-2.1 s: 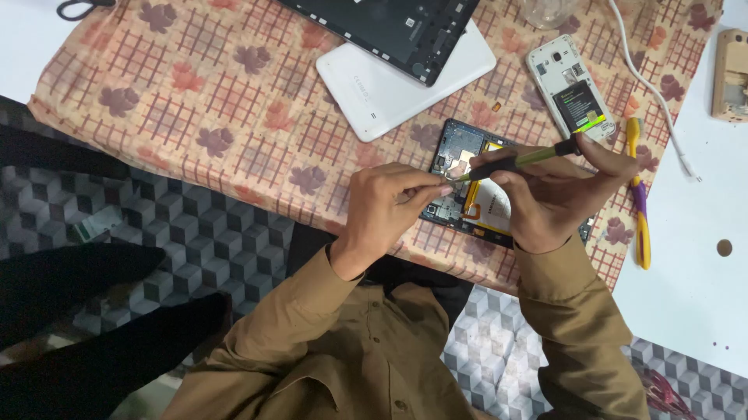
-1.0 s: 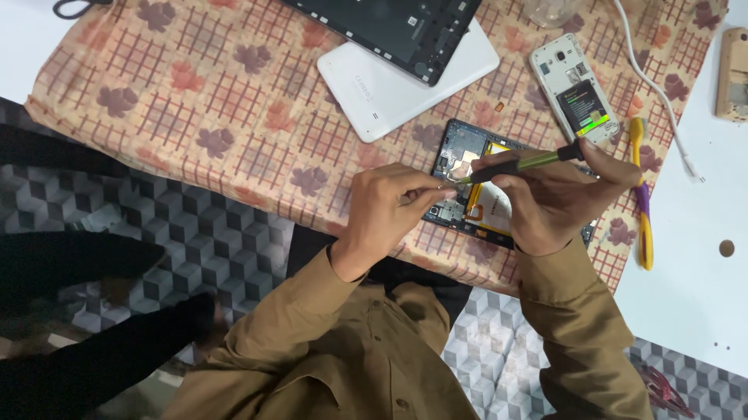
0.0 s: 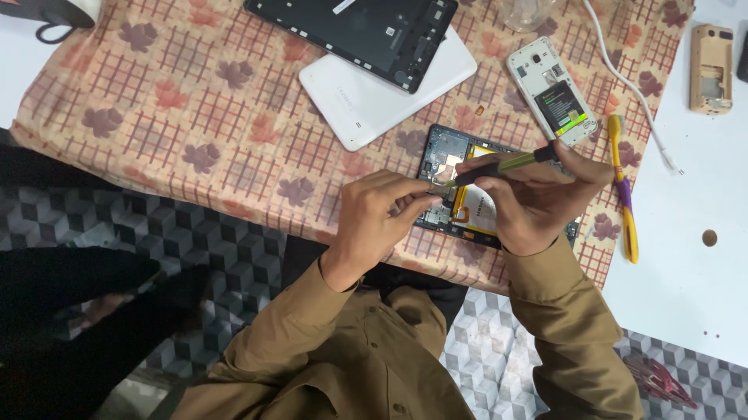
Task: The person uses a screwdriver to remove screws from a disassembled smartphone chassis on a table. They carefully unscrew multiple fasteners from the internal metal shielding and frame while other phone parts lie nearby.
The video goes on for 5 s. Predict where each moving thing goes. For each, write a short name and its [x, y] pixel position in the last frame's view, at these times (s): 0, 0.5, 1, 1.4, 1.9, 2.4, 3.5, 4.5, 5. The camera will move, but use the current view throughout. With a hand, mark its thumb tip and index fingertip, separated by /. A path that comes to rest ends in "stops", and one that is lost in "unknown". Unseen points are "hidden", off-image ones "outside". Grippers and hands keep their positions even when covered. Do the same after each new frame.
black and green precision screwdriver: [501, 166] [507, 167] [504, 167] [501, 167] [506, 167] [536, 135] [500, 135] stops
left hand: [438, 201]/[428, 187] [438, 199]/[432, 188] [437, 200]/[431, 189] [435, 199]/[429, 189] [439, 205]/[427, 185] [455, 252]/[454, 212] [455, 246]/[450, 208] stops
right hand: [483, 178]/[556, 153] [489, 176]/[563, 151] [490, 177]/[566, 151] [486, 178]/[554, 151] [492, 173]/[568, 150] [526, 144]/[595, 122] [474, 149]/[533, 118] [470, 149]/[535, 105] [481, 149]/[527, 115]

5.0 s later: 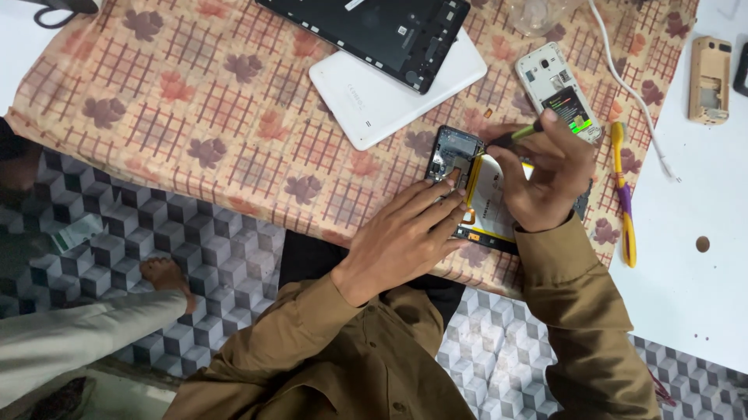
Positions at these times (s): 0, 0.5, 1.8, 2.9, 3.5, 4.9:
black and green precision screwdriver: [515, 135] [511, 138] [510, 138] [499, 138] [508, 138] [515, 135]
right hand: [492, 151]/[543, 117] [486, 153]/[534, 114] [482, 155]/[533, 122] [483, 159]/[528, 122] [483, 148]/[535, 115] [474, 146]/[550, 97]

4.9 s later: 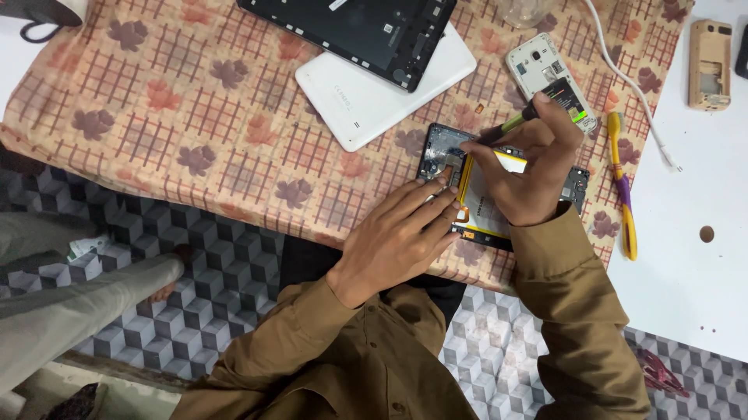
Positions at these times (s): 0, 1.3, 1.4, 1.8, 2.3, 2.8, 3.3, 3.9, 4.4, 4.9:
black and green precision screwdriver: [504, 129] [506, 129] [507, 129] [505, 132] [488, 131] [509, 135] [512, 115] [327, 62] [333, 67] [514, 117]
left hand: [455, 237]/[452, 207] [453, 234]/[450, 206] [453, 235]/[450, 205] [453, 234]/[449, 205] [452, 236]/[449, 208] [450, 235]/[446, 211] [450, 240]/[448, 208] [443, 242]/[435, 228] [447, 240]/[434, 225] [416, 204]/[423, 189]
right hand: [463, 142]/[537, 91] [488, 144]/[545, 102] [491, 144]/[547, 105] [482, 144]/[544, 115] [469, 144]/[509, 108] [470, 134]/[553, 102] [472, 134]/[559, 82] [311, 97]/[331, 4] [314, 103]/[338, 12] [490, 133]/[568, 60]

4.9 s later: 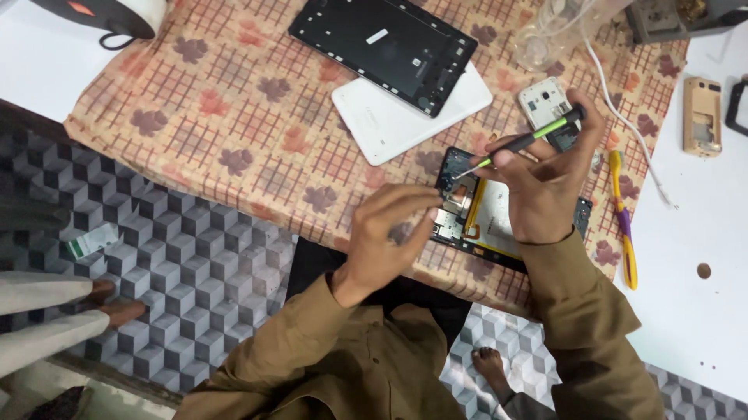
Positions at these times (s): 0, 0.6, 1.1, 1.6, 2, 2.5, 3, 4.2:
black and green precision screwdriver: [524, 141] [520, 158] [517, 161] [522, 160] [525, 162] [528, 185] [525, 190] [522, 192]
left hand: [432, 213]/[439, 199] [469, 209]/[470, 185] [466, 206]/[464, 191] [456, 202]/[459, 188] [464, 212]/[460, 204] [454, 210]/[452, 205] stops
right hand: [501, 153]/[571, 95] [507, 167]/[565, 117] [503, 168]/[560, 120] [510, 169]/[568, 121] [507, 172]/[570, 127] [491, 197]/[575, 161] [491, 200]/[568, 176] [490, 203]/[569, 172]

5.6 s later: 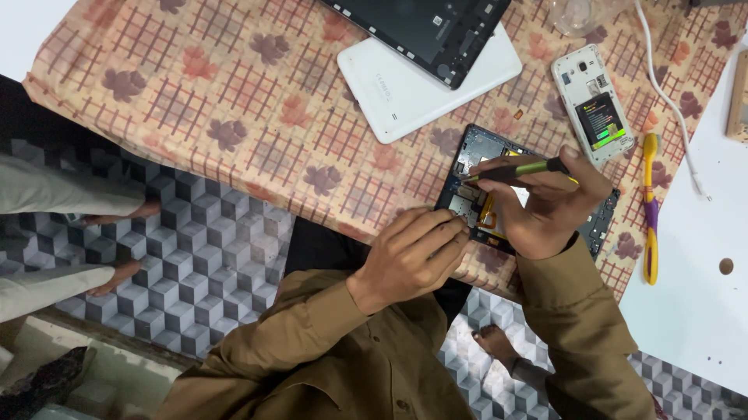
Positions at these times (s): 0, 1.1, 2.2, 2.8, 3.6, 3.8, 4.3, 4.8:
black and green precision screwdriver: [517, 170] [500, 172] [497, 171] [499, 173] [518, 165] [513, 170] [505, 174] [505, 174]
right hand: [487, 181]/[555, 151] [482, 187]/[534, 157] [481, 187]/[531, 155] [466, 181]/[522, 153] [490, 172]/[565, 150] [487, 177]/[556, 154] [485, 182]/[547, 157] [484, 181]/[545, 160]

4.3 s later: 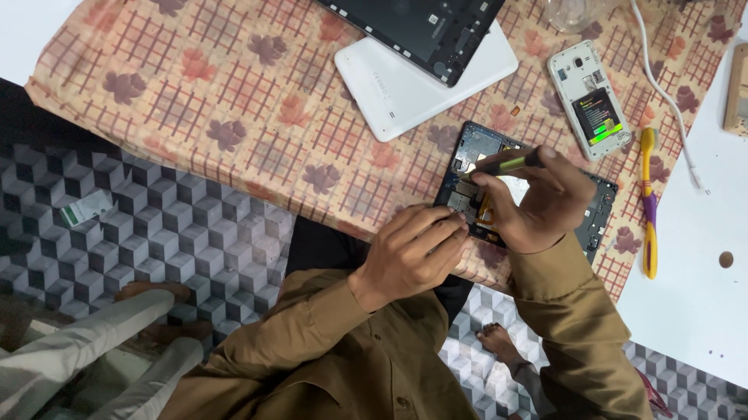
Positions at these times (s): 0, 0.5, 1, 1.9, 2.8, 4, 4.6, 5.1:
black and green precision screwdriver: [503, 167] [503, 167] [500, 167] [506, 172] [485, 166] [514, 141] [558, 181] [510, 194]
right hand: [483, 176]/[545, 150] [482, 175]/[543, 153] [470, 176]/[534, 147] [474, 174]/[545, 153] [474, 181]/[512, 153] [466, 165]/[488, 157] [507, 197]/[556, 210] [514, 212]/[639, 211]

